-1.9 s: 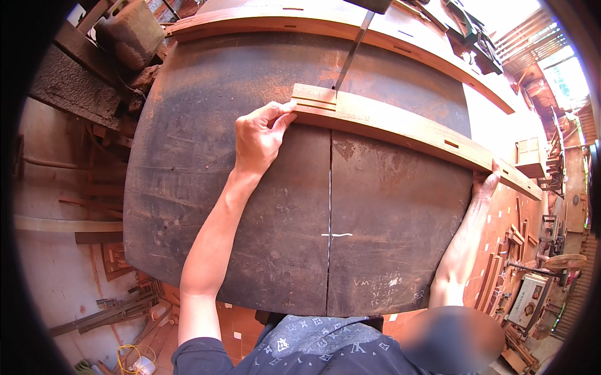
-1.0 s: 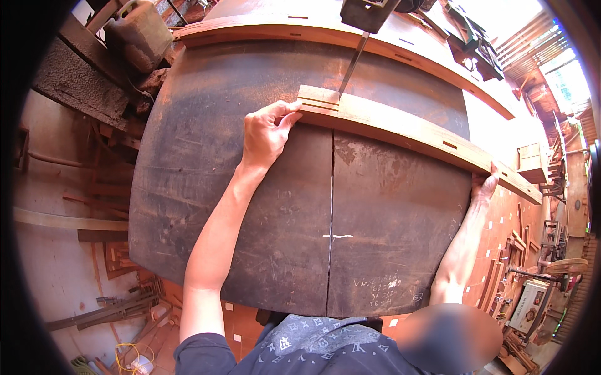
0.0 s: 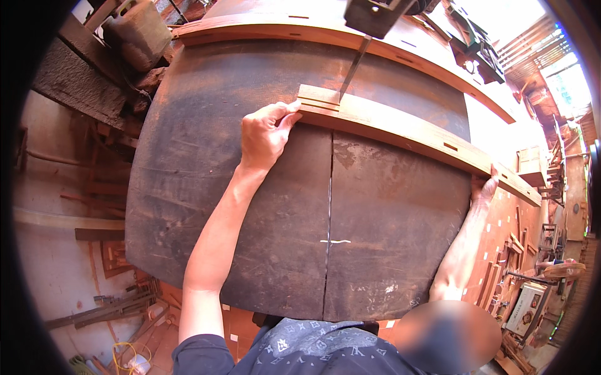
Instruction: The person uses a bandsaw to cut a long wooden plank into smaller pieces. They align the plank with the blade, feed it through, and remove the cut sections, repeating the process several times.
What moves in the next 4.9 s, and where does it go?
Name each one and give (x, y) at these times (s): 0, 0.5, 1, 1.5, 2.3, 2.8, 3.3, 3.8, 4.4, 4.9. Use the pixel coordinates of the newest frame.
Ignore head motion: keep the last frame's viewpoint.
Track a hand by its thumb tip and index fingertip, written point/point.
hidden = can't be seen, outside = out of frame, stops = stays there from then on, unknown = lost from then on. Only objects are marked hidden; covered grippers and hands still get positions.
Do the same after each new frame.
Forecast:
long mortised wooden plank: (425, 135) (428, 135) (428, 134) (436, 141) (436, 137) stops
left hand: (297, 113)/(297, 103) (299, 112)/(298, 104) (298, 111)/(297, 103) (306, 114)/(307, 112) (311, 114)/(312, 110) (307, 114)/(312, 108) (310, 113)/(313, 107) (309, 113)/(312, 106) stops

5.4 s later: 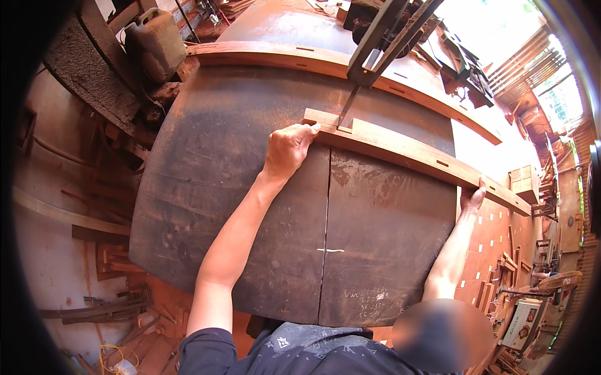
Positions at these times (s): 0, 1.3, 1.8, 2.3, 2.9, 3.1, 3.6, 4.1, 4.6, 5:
long mortised wooden plank: (423, 156) (431, 168) (416, 256) (363, 245) (349, 246) (350, 248) (349, 252) (345, 257) stops
thick wooden offcut block: (320, 117) (320, 117) (320, 117) (320, 117) (320, 117) (321, 102) (310, 78) stops
flat wooden offcut: hidden (322, 138) (322, 138) (322, 138) (323, 138) (318, 119) hidden hidden hidden hidden
small thin wooden offcut: hidden hidden (318, 156) (318, 156) (321, 151) (318, 131) (306, 100) (312, 114) (330, 121) (332, 121)
left hand: (313, 132)/(314, 132) (353, 174)/(357, 160) (337, 274)/(348, 254) (217, 264)/(223, 236) (316, 155)/(314, 144) (312, 135)/(307, 129) (302, 106)/(299, 97) (309, 120)/(308, 111) (324, 127)/(327, 115) (325, 128)/(327, 116)
right hand: (482, 176)/(477, 171) (485, 185)/(479, 180) (474, 241)/(466, 247) (410, 245)/(416, 256) (372, 250)/(385, 234) (373, 253)/(386, 234) (378, 252)/(389, 236) (384, 254)/(391, 238) stops

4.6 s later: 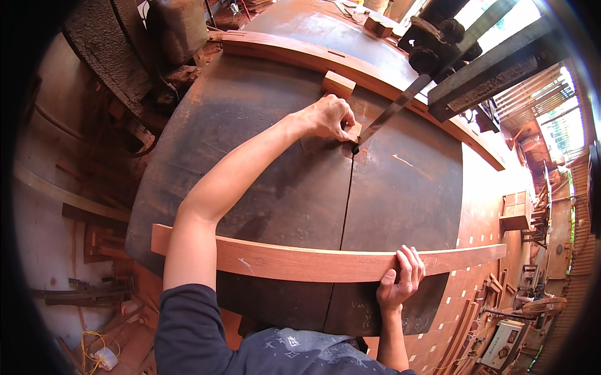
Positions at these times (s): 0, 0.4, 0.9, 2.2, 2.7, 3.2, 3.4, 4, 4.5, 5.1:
long mortised wooden plank: (352, 266) (353, 267) (312, 260) stops
small thin wooden offcut: (353, 131) (354, 132) (303, 106) hidden hidden hidden (170, 64) hidden hidden hidden
left hand: (346, 137)/(349, 124) (346, 138)/(349, 126) (295, 117)/(296, 112) (226, 125)/(224, 114) (228, 125)/(226, 116) (231, 128)/(232, 121) (223, 129)/(225, 123) (225, 127)/(227, 120) stops
right hand: (393, 269)/(400, 253) (393, 269)/(400, 254) (302, 175)/(310, 161) (202, 101)/(206, 84) (204, 100)/(205, 85) (196, 98)/(201, 87) (173, 75)/(183, 66) unknown

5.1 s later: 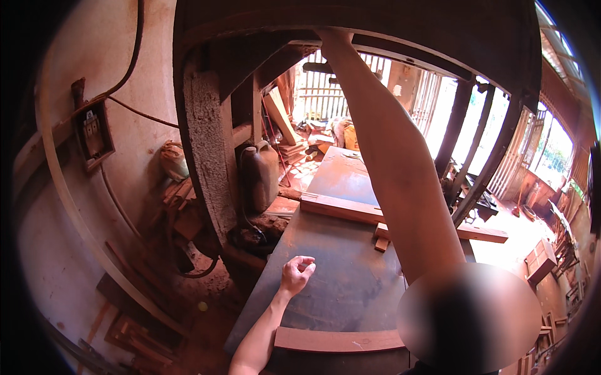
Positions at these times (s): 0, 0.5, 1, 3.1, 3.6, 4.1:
long mortised wooden plank: (385, 339) (385, 339) (385, 339) (522, 277) (573, 248) (415, 323)
small thin wooden offcut: hidden hidden (298, 198) (323, 266) stops
left hand: (312, 265)/(312, 260) (313, 265)/(312, 259) (304, 257)/(308, 255) (443, 332)/(442, 313) (490, 363)/(502, 321) (54, 264)/(83, 224)
right hand: (310, 13)/(318, 8) (312, 26)/(320, 20) (292, 216)/(306, 191) (551, 243)/(540, 243) unknown

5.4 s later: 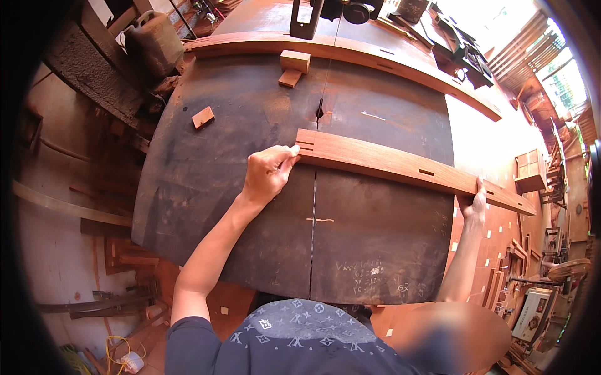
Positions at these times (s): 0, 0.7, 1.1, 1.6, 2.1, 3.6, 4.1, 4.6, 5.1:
long mortised wooden plank: (404, 166) (407, 140) stops
left hand: (297, 155)/(295, 151) (303, 131)/(302, 126) stops
right hand: (483, 178)/(470, 177) (481, 155)/(475, 154) stops

